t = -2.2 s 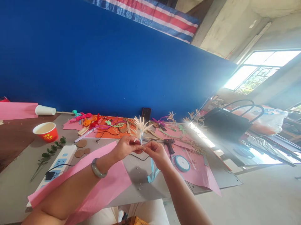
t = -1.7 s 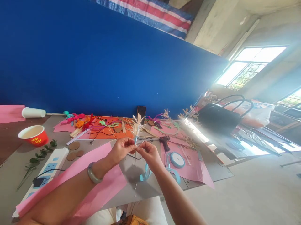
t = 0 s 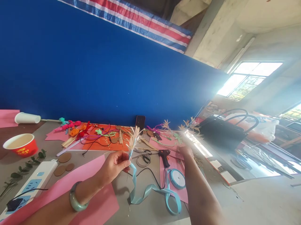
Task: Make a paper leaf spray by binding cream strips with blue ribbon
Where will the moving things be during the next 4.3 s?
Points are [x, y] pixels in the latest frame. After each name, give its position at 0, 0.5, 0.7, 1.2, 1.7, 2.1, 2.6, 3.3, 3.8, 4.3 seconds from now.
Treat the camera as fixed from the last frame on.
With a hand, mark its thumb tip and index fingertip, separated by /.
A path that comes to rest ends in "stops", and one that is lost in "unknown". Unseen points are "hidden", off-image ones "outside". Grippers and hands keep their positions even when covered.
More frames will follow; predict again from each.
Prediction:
cream paper leaf spray with blue-wrapped stem: [133, 141] [129, 137] [128, 137] [131, 139] [134, 143] [135, 145] [133, 148] [130, 146] [130, 144] [128, 143]
small cream paper leaf sprig: hidden hidden [161, 146] [135, 153] [135, 153] [135, 154] hidden hidden hidden hidden
light blue ribbon strand: [138, 199] [135, 194] [135, 192] [128, 191] [127, 191] [128, 189] [134, 192] [139, 198] [132, 198] [130, 194]
left hand: [133, 161]/[130, 162] [130, 157]/[127, 157] [129, 158]/[126, 157] [130, 162]/[128, 160] [132, 165]/[129, 161] [132, 167]/[131, 163] [131, 172]/[129, 171] [128, 168]/[126, 168] [126, 163]/[126, 164] [126, 160]/[125, 161]

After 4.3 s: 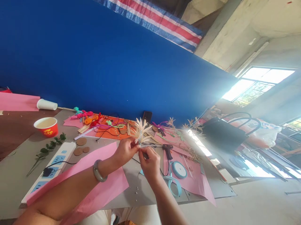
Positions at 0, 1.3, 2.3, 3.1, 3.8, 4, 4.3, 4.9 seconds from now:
cream paper leaf spray with blue-wrapped stem: [141, 133] [148, 133] [147, 131] [139, 131] [138, 131] [138, 131] [139, 131] [140, 133]
light blue ribbon strand: [142, 173] [148, 176] [148, 176] [145, 176] [150, 177] [148, 174] stops
left hand: [139, 147]/[138, 147] [142, 150]/[144, 150] [143, 148]/[143, 147] [142, 152]/[140, 151] [143, 149]/[139, 148] [142, 148]/[139, 148] [141, 148]/[137, 149] [140, 150]/[137, 150]
right hand: [141, 150]/[139, 154] [140, 153]/[143, 156] [143, 150]/[146, 154] [142, 154]/[144, 157] [140, 152]/[144, 156] [141, 150]/[141, 153] [141, 150]/[141, 152] [139, 153]/[140, 154]

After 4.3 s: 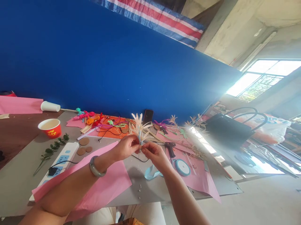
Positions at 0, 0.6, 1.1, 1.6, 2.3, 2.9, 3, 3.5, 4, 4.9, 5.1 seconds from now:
cream paper leaf spray with blue-wrapped stem: [140, 129] [141, 131] [142, 133] [140, 131] [141, 132] [147, 131] [147, 131] [149, 130] [148, 130] [146, 129] [145, 128]
left hand: [142, 146]/[139, 147] [141, 148]/[139, 149] [140, 148]/[140, 149] [142, 148]/[139, 148] [143, 148]/[140, 149] [144, 154]/[147, 153] [144, 155]/[145, 155] [146, 147]/[142, 147] [146, 147]/[141, 147] [144, 144]/[141, 145] [143, 144]/[140, 144]
right hand: [142, 148]/[143, 150] [141, 151]/[142, 153] [142, 151]/[142, 154] [143, 151]/[143, 153] [144, 152]/[142, 156] [145, 157]/[146, 160] [144, 158]/[146, 160] [143, 151]/[147, 155] [145, 150]/[147, 155] [142, 149]/[144, 151] [141, 148]/[143, 150]

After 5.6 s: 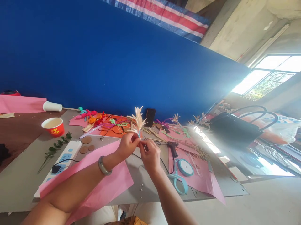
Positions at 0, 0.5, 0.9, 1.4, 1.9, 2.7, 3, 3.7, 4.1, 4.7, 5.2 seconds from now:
light blue ribbon strand: [176, 181] [177, 178] [174, 174] [143, 160] stops
left hand: [140, 138]/[138, 140] [136, 136]/[134, 138] [135, 137]/[134, 137] [135, 139]/[135, 140] stops
right hand: [141, 143]/[140, 145] [137, 140]/[135, 143] [135, 140]/[135, 142] [135, 140]/[135, 143] stops

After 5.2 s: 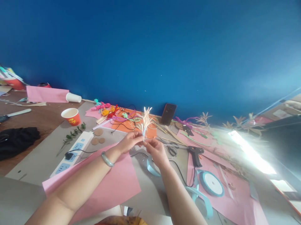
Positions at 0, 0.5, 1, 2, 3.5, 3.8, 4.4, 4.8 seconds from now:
light blue ribbon strand: [151, 167] [152, 167] [151, 168] [153, 168] [156, 168] [158, 170] [158, 170] [153, 164]

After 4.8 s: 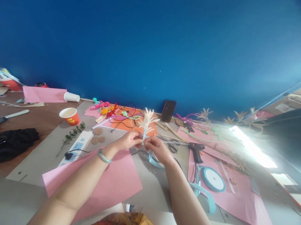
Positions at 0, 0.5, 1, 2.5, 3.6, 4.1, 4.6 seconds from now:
cream paper leaf spray with blue-wrapped stem: [147, 124] [146, 122] [143, 122] stops
light blue ribbon strand: [154, 162] [153, 166] [153, 166] [175, 176] [153, 166] stops

